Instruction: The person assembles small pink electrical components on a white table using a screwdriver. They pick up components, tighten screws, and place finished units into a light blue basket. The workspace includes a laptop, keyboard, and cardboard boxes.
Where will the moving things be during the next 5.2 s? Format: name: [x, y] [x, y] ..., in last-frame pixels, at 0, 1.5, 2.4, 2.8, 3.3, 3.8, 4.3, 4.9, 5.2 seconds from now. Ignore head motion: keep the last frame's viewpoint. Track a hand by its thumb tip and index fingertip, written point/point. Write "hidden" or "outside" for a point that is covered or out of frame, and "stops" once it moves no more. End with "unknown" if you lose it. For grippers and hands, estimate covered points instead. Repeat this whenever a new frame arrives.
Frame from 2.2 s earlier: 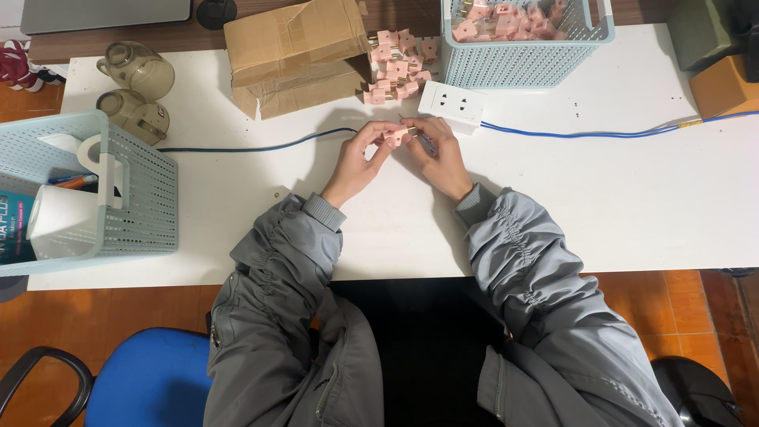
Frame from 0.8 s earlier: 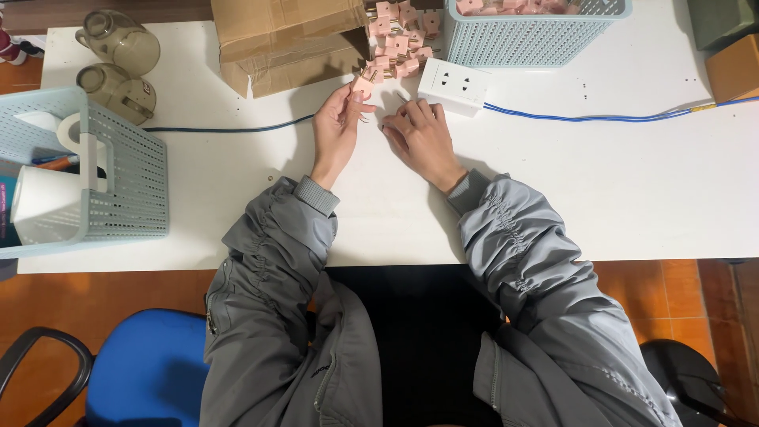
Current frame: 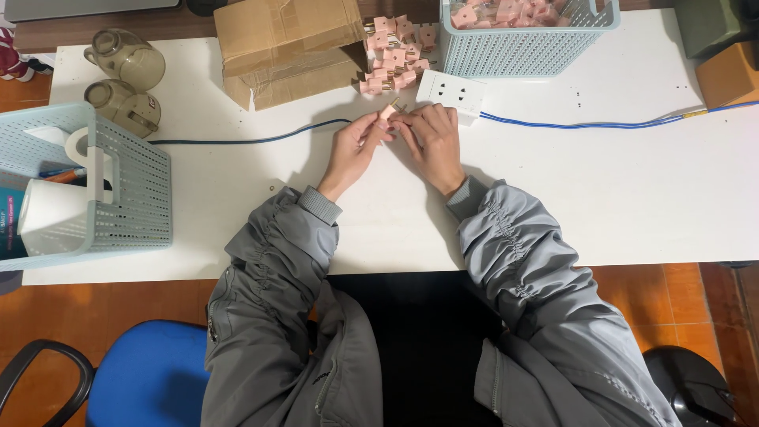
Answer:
pink two-pin plug: [388, 114] [396, 120] [400, 120] [377, 101] [370, 99] [370, 98] [374, 99] [380, 103] [373, 101]
clear-handled screwdriver: hidden [424, 129] [424, 129] [420, 128] [416, 112] [407, 125] stops
left hand: [385, 123]/[390, 112] [396, 134]/[397, 119] [396, 133]/[397, 118] [372, 115]/[373, 105] [368, 111]/[367, 101] stops
right hand: [393, 124]/[396, 122] [399, 128]/[411, 118] [399, 126]/[422, 112] [431, 143]/[439, 137] [434, 126]/[431, 111] [419, 139]/[417, 123] stops

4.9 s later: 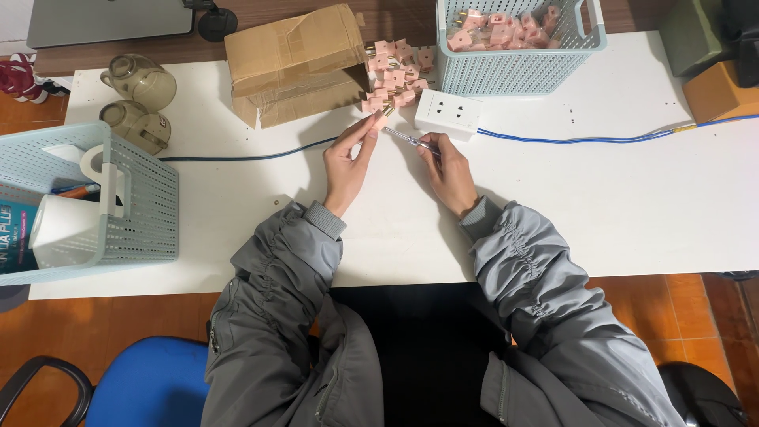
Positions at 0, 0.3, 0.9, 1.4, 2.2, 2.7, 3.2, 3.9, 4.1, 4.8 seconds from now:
left hand: [374, 132]/[373, 115] [372, 129]/[370, 116] [371, 128]/[377, 124] [372, 129]/[375, 122] [384, 138]/[380, 126] stops
right hand: [420, 148]/[424, 141] [417, 150]/[421, 141] [414, 153]/[419, 147] [413, 154]/[418, 147] [422, 142]/[421, 143] [421, 140]/[418, 141] [414, 148]/[421, 142] [407, 155]/[418, 142] [417, 146]/[418, 144] [414, 148]/[412, 149]

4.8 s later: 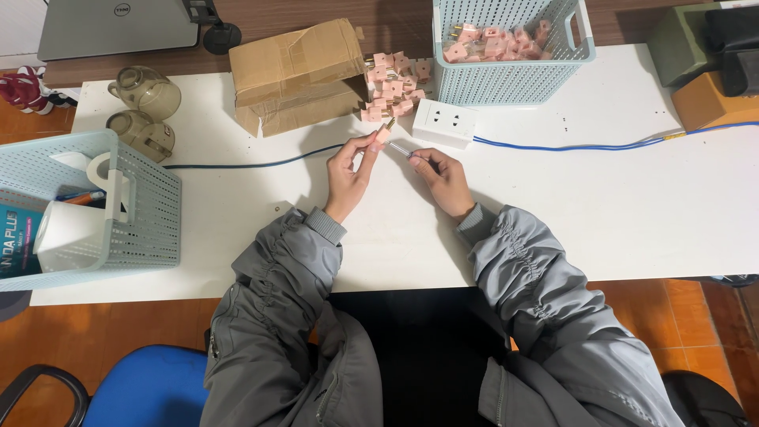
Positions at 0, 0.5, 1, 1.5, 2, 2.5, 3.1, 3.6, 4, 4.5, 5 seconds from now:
pink two-pin plug: [383, 135] [382, 135] [372, 149] [289, 109] hidden hidden hidden hidden hidden hidden hidden
left hand: [377, 147]/[378, 136] [374, 146]/[366, 135] [371, 154]/[367, 148] [311, 140]/[297, 121] [313, 142]/[302, 131] [325, 143]/[312, 127] [367, 139]/[365, 148] [387, 146]/[388, 149] [385, 151]/[389, 152] [401, 148]/[399, 149] [394, 148]/[390, 152]
right hand: [412, 157]/[410, 157] [414, 158]/[419, 155] [378, 150]/[378, 139] [293, 111]/[295, 105] [284, 103]/[286, 106] [296, 119]/[300, 105] [418, 132]/[415, 127] [411, 133]/[405, 126] [409, 140]/[405, 141] [404, 143]/[405, 145] [405, 144]/[405, 136]

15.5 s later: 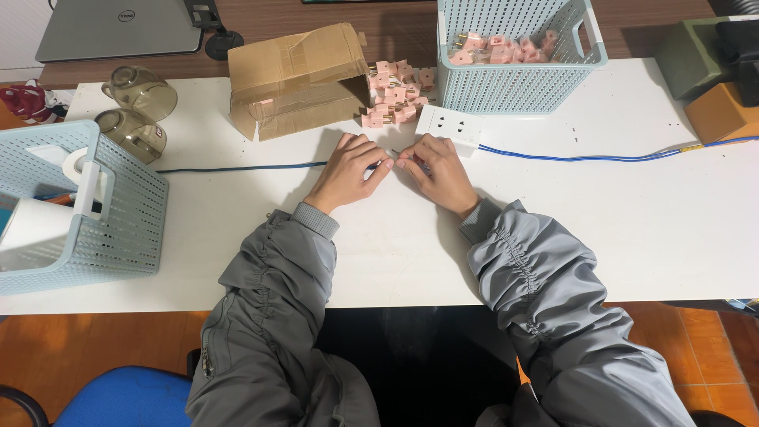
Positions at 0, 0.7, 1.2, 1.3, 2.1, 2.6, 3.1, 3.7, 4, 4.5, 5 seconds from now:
clear-handled screwdriver: hidden hidden hidden hidden hidden hidden [417, 163] [422, 143] [427, 137] [438, 134] [435, 146]
pink two-pin plug: [372, 120] [372, 120] [372, 120] [372, 120] [372, 120] [372, 120] [372, 120] [370, 122] [376, 126] [403, 144] [409, 147]
left hand: [391, 162]/[382, 169] [392, 163]/[383, 170] [391, 163]/[382, 170] [391, 163]/[382, 170] [390, 161]/[382, 170] [391, 162]/[381, 172] [389, 167]/[381, 169] [370, 130]/[363, 114] [369, 129]/[367, 119] [393, 147]/[400, 130] [399, 149]/[406, 137]
right hand: [397, 162]/[402, 160] [396, 162]/[402, 161] [396, 162]/[402, 161] [396, 162]/[402, 161] [396, 162]/[401, 160] [397, 162]/[400, 159] [419, 165]/[429, 154] [427, 150]/[436, 145] [432, 145]/[440, 141] [429, 142]/[434, 127] [418, 147]/[417, 138]

